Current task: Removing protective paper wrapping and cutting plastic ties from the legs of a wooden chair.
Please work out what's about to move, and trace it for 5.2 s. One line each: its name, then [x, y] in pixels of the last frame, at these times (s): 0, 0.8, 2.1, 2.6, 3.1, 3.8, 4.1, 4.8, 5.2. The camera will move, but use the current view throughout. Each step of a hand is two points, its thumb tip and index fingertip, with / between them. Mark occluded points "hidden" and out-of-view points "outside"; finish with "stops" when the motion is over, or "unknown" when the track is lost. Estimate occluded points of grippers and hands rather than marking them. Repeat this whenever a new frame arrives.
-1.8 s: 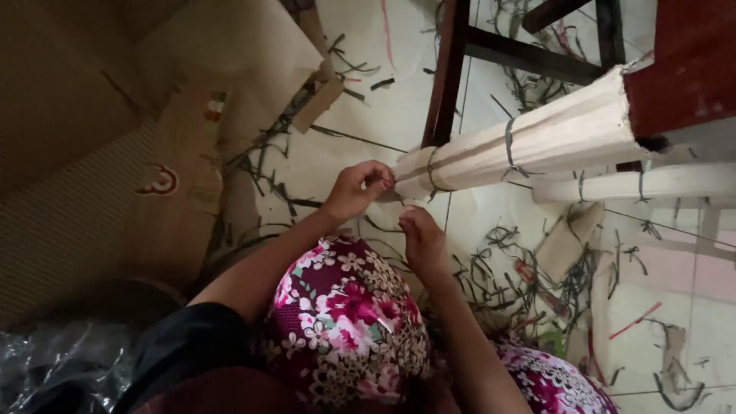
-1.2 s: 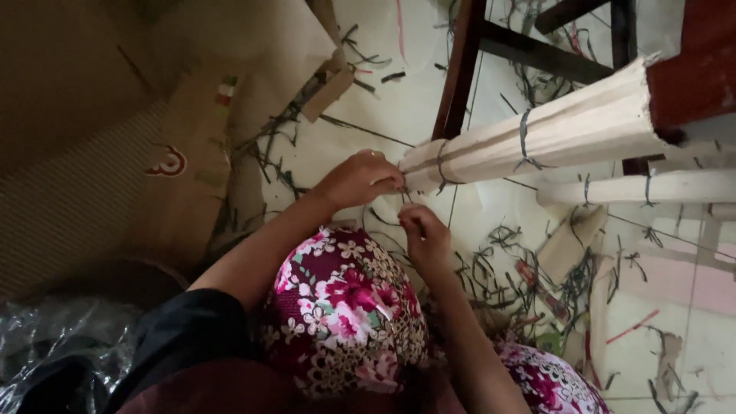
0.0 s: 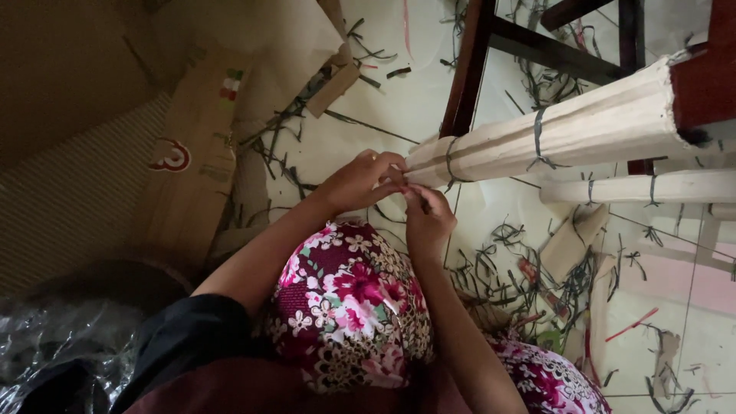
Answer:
knotted black plastic tie: [405, 179] [404, 176] [400, 175] [408, 177] [410, 184] [426, 189] [433, 196] [434, 186] [434, 186]
left hand: [398, 185]/[401, 169] [397, 189]/[391, 164] [384, 169]/[394, 168] [300, 116]/[303, 120] [379, 229]/[366, 228] [416, 208]/[393, 190] [416, 211]/[398, 203] [420, 239]/[392, 229] [398, 199]/[376, 194]
right hand: [409, 189]/[412, 186] [409, 189]/[404, 188] [410, 192]/[408, 189] [423, 199]/[422, 199] [416, 244]/[418, 240] [423, 209]/[417, 201] [425, 209]/[417, 204] [447, 286]/[445, 274] [441, 320]/[436, 305]

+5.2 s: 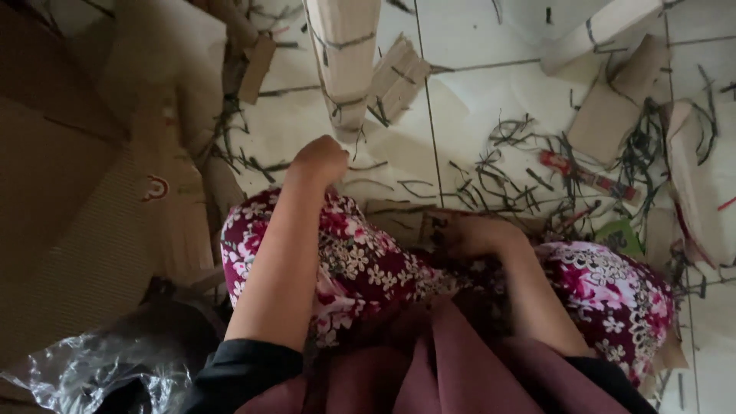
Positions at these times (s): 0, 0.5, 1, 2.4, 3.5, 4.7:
dark wooden chair: [345, 34] [345, 34] [345, 34] [345, 34] outside outside
black-handled scissors: [443, 236] [465, 202] [435, 193] [446, 212] hidden [450, 212]
left hand: [349, 154]/[337, 158] [361, 132]/[366, 141] [363, 162]/[350, 164] [413, 220]/[407, 209] [348, 119]/[346, 104] [385, 149]/[403, 141]
right hand: [453, 251]/[454, 238] [481, 217]/[482, 203] [437, 204]/[436, 197] [473, 233]/[473, 226] [331, 95]/[379, 73] [533, 175]/[555, 185]

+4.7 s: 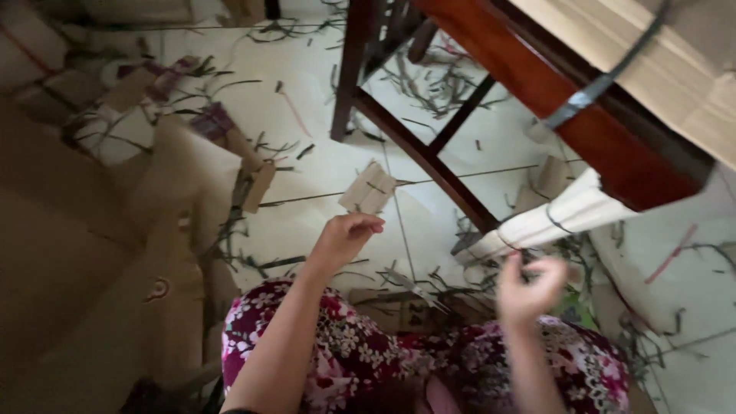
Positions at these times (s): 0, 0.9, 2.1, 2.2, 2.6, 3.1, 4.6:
dark wooden chair: [563, 92] [552, 82] [557, 142] [566, 133] [511, 116] [455, 91] [392, 107]
left hand: [369, 234]/[384, 227] [346, 207]/[343, 188] [373, 187]/[356, 155] [371, 197]/[354, 162] [347, 199]/[315, 166] [339, 187]/[292, 171] [449, 384]/[479, 343]
right hand: [504, 251]/[522, 260] [423, 182]/[428, 163] [567, 312]/[581, 313] [572, 310]/[583, 309] [564, 264]/[576, 256] [544, 204]/[563, 192] [594, 337]/[599, 332]

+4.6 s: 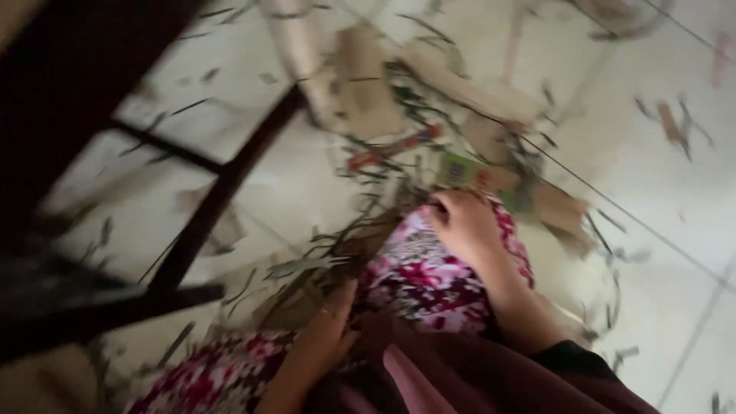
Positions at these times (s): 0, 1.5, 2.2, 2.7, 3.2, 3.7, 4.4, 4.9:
corrugated cardboard piece with green print: [495, 184] [508, 136] [368, 124] [284, 283] [73, 358] [106, 325] [91, 330] [85, 334]
long black plastic tie: hidden [527, 174] [422, 147] [327, 217] [249, 274] hidden hidden hidden
left hand: [349, 336]/[354, 284] [405, 296]/[389, 260] [342, 270]/[334, 230] [269, 312]/[261, 302] [42, 375]/[61, 341] [43, 333]/[87, 311] [38, 333]/[83, 321] [30, 345]/[77, 331]
right hand: [427, 211]/[434, 200] [527, 176]/[529, 171] [428, 142]/[425, 140] [310, 214]/[305, 217] [245, 278]/[241, 256] [186, 279]/[156, 276] [295, 265]/[292, 275] [274, 300]/[256, 290]

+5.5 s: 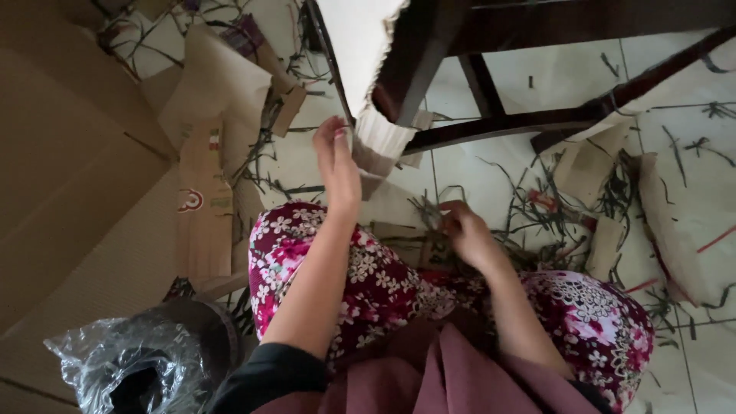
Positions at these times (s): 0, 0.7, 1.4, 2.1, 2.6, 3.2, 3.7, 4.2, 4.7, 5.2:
black-handled scissors: [430, 216] [430, 216] [430, 216] [478, 239] [470, 247] [473, 248] [514, 210] [552, 183] [523, 244] [507, 216]
long black plastic tie: [443, 210] [463, 198] [458, 175] [460, 188] [465, 189] [455, 198] [458, 215] [471, 199] [441, 161] [446, 185]
left hand: [341, 130]/[334, 117] [418, 185]/[426, 193] [423, 193]/[438, 186] [443, 193]/[452, 184] [452, 183]/[460, 182] [462, 205]/[446, 133] [447, 212]/[444, 133] [447, 207]/[454, 193] [423, 165]/[427, 170] [437, 183]/[439, 176]
right hand: [447, 223]/[440, 207] [507, 211]/[499, 205] [586, 215]/[595, 206] [490, 259]/[494, 247] [489, 285]/[487, 277] [484, 282]/[481, 275] [466, 242]/[471, 237] [496, 190]/[509, 192] [534, 287]/[501, 285] [543, 253]/[474, 253]

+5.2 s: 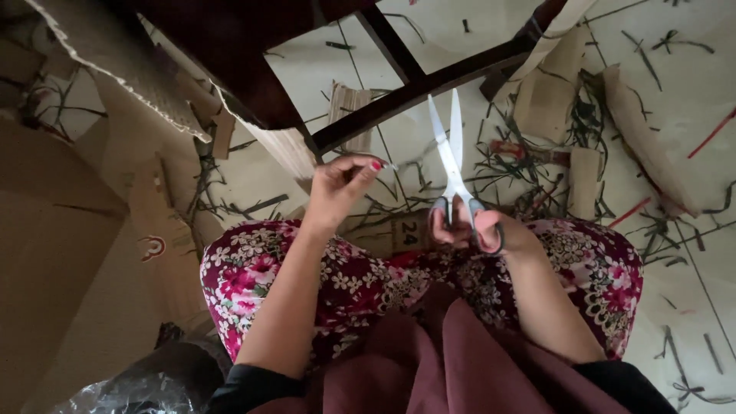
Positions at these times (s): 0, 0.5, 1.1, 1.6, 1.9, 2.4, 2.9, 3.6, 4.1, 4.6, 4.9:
black-handled scissors: [457, 184] [420, 204] [423, 213] [426, 218] [420, 215] [450, 172] [461, 153] [472, 152] [551, 116] [516, 128] [507, 151]
long black plastic tie: [389, 167] [412, 180] [410, 176] [404, 185] [399, 183] [409, 173] [417, 183] [423, 191] [441, 168] [423, 168] [375, 149]
left hand: [379, 167]/[380, 159] [414, 184]/[406, 135] [397, 181]/[407, 207] [395, 188]/[391, 207] [390, 188]/[390, 202] [388, 171]/[399, 198] [408, 182]/[412, 201] [415, 192]/[413, 212] [385, 187]/[392, 216] [371, 179]/[388, 190] [366, 163]/[380, 169]
right hand: [503, 212]/[442, 227] [463, 241]/[449, 250] [469, 258]/[447, 263] [446, 269]/[440, 254] [495, 259]/[448, 267] [435, 206]/[439, 212] [424, 185]/[425, 181] [438, 179]/[438, 179] [507, 137]/[507, 145] [497, 152]/[508, 163] [488, 180]/[496, 189]

